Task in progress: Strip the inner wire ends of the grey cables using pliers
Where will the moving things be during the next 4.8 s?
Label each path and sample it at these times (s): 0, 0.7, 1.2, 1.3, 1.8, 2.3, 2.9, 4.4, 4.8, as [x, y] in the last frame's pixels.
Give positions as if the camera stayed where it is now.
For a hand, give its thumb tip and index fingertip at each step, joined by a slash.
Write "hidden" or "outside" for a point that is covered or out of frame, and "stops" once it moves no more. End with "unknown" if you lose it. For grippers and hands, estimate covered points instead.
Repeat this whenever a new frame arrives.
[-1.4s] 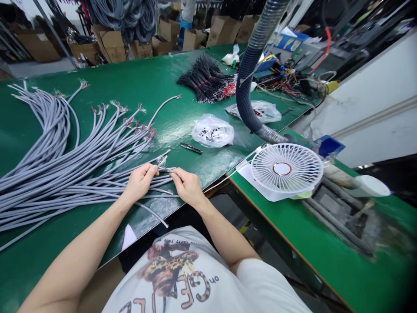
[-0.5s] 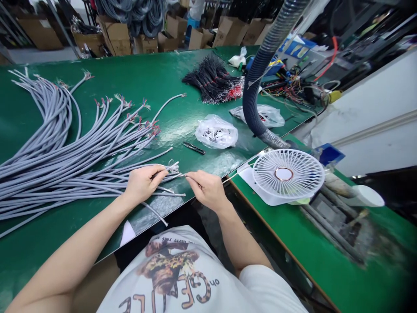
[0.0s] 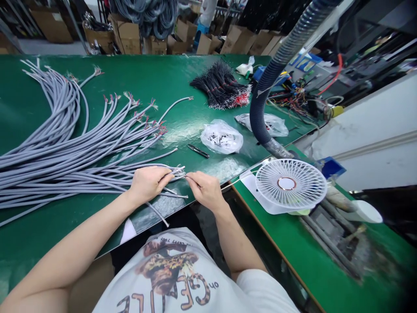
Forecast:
grey cable: [175, 173] [175, 173] [177, 176] [177, 177] [177, 176] [178, 175] [178, 174] [167, 167] [169, 170]
thin black pick tool: [185, 176] [184, 176] [186, 175] hidden hidden hidden hidden [181, 160] [190, 158]
left hand: [173, 176]/[172, 175] [173, 177]/[172, 175] [174, 179]/[173, 177] [174, 179]/[173, 177] [174, 179]/[175, 176] [172, 179]/[177, 177] [169, 176]/[180, 172] [167, 171]/[164, 147] [169, 175]/[165, 146]
right hand: [188, 178]/[183, 179] [187, 178]/[182, 179] [186, 178]/[183, 181] [185, 179]/[182, 182] [184, 181]/[181, 184] [184, 179]/[181, 182] [183, 179]/[177, 181] [169, 160]/[169, 163] [173, 177]/[172, 169]

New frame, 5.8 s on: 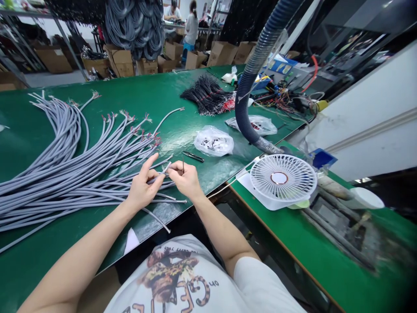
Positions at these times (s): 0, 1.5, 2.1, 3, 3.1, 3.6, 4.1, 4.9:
grey cable: [164, 172] [162, 174] [164, 174] [162, 175] [162, 174] [162, 173] [154, 165] [161, 170]
thin black pick tool: [183, 167] [183, 161] [183, 165] [174, 165] [172, 165] [171, 174] [188, 162] [185, 167]
left hand: [163, 177]/[156, 153] [162, 175]/[155, 152] [164, 176]/[159, 155] [163, 176]/[159, 154] [162, 175]/[159, 154] [161, 174]/[161, 158] [154, 169]/[157, 167] [161, 171]/[164, 178]
right hand: [168, 170]/[167, 174] [165, 175]/[158, 165] [168, 172]/[168, 175] [164, 180]/[153, 171] [161, 180]/[154, 175] [164, 177]/[162, 183] [184, 164]/[182, 169] [194, 159]/[193, 158]

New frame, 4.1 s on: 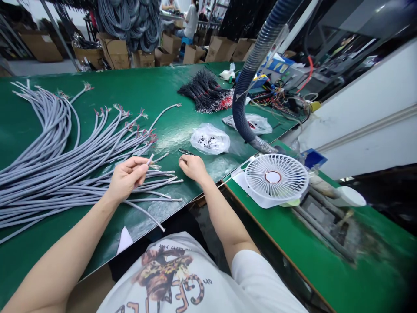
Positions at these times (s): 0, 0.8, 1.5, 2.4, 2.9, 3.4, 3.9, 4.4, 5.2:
grey cable: [149, 163] [156, 168] [163, 176] [165, 182] [165, 184] [166, 178] [166, 181] [158, 171] [161, 185]
black snip pliers: [186, 152] [188, 154] [175, 183] [170, 183] [174, 184] [175, 173] [169, 185] [170, 173] [173, 187]
left hand: [148, 167]/[151, 165] [156, 170]/[158, 176] [164, 180]/[162, 187] [164, 184]/[161, 194] [166, 190]/[158, 201] [163, 178]/[167, 176] [167, 187]/[169, 189] [159, 174]/[162, 169] [164, 185]/[161, 190]
right hand: [179, 162]/[177, 166] [190, 157]/[188, 156] [176, 184]/[170, 181] [174, 184]/[169, 183] [173, 185]/[170, 189] [167, 178]/[170, 182] [173, 182]/[169, 185] [166, 172]/[166, 178] [164, 187]/[170, 193]

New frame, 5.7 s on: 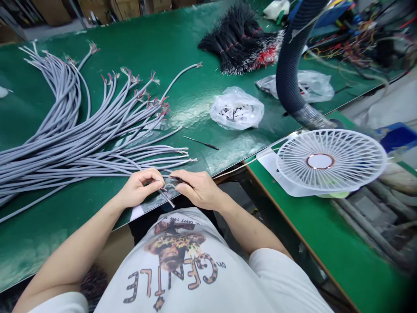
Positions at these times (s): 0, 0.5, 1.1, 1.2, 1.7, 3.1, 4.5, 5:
grey cable: [162, 187] [162, 189] [162, 188] [162, 188] [162, 189] [160, 187] [159, 153] [159, 153]
black snip pliers: [175, 180] [167, 189] [167, 191] [167, 191] [167, 192] [171, 183] [178, 152] [182, 149]
left hand: [163, 183]/[161, 188] [162, 185]/[160, 191] [162, 186]/[161, 192] [162, 186]/[161, 192] [162, 186]/[161, 192] [161, 183]/[159, 188] [161, 158]/[162, 160] [157, 155]/[156, 156]
right hand: [172, 189]/[168, 179] [172, 196]/[166, 186] [170, 196]/[165, 188] [169, 196]/[165, 188] [169, 195]/[164, 189] [167, 191]/[166, 184] [161, 155]/[160, 156] [162, 150]/[162, 154]

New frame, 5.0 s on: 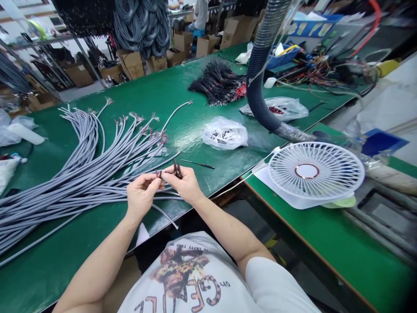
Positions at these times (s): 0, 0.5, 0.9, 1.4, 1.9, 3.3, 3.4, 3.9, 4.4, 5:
grey cable: [160, 177] [159, 174] [158, 179] [158, 181] [157, 180] [162, 183] [163, 184] [161, 186] [167, 193] [171, 196]
black snip pliers: [178, 171] [176, 164] [174, 170] [174, 167] [170, 168] [169, 184] [171, 186] [170, 190] [173, 195] [176, 199]
left hand: [159, 178]/[158, 179] [156, 180]/[154, 177] [158, 182]/[154, 187] [161, 185]/[155, 161] [158, 185]/[161, 175] [165, 189]/[169, 179] [165, 191]/[169, 180] [161, 190]/[166, 182] [168, 190]/[169, 192] [172, 193]/[172, 196]
right hand: [161, 174]/[162, 177] [161, 169]/[164, 173] [158, 175]/[160, 178] [159, 173]/[162, 176] [157, 173]/[158, 174] [169, 189]/[164, 183] [170, 189]/[165, 186] [170, 195]/[170, 193] [172, 200]/[177, 201] [175, 204]/[177, 204]

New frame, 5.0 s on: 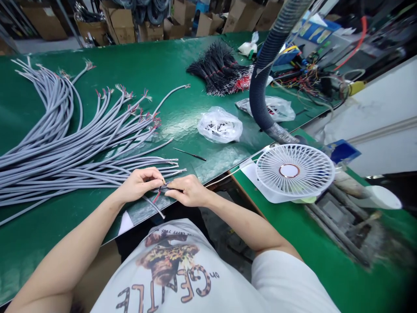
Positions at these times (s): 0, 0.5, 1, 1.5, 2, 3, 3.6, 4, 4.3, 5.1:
grey cable: [162, 185] [162, 186] [161, 185] [161, 184] [158, 178] [156, 167] [163, 176] [158, 170] [157, 171] [157, 141]
black snip pliers: [166, 188] [167, 189] [167, 188] [165, 187] [158, 187] [173, 162] [185, 167] [177, 166] [173, 169] [193, 139]
left hand: [163, 182]/[163, 186] [164, 182]/[163, 185] [163, 181]/[162, 183] [163, 179]/[161, 182] [159, 174]/[157, 178] [155, 168]/[157, 166] [160, 181]/[161, 183] [155, 171]/[157, 173] [157, 178]/[160, 176] [164, 149]/[162, 147]
right hand: [166, 193]/[167, 194] [166, 193]/[167, 195] [162, 194]/[162, 190] [161, 193]/[162, 188] [160, 191]/[160, 191] [157, 169]/[164, 167] [173, 167]/[177, 173] [160, 173]/[158, 167] [160, 166]/[160, 173] [191, 153]/[189, 151]

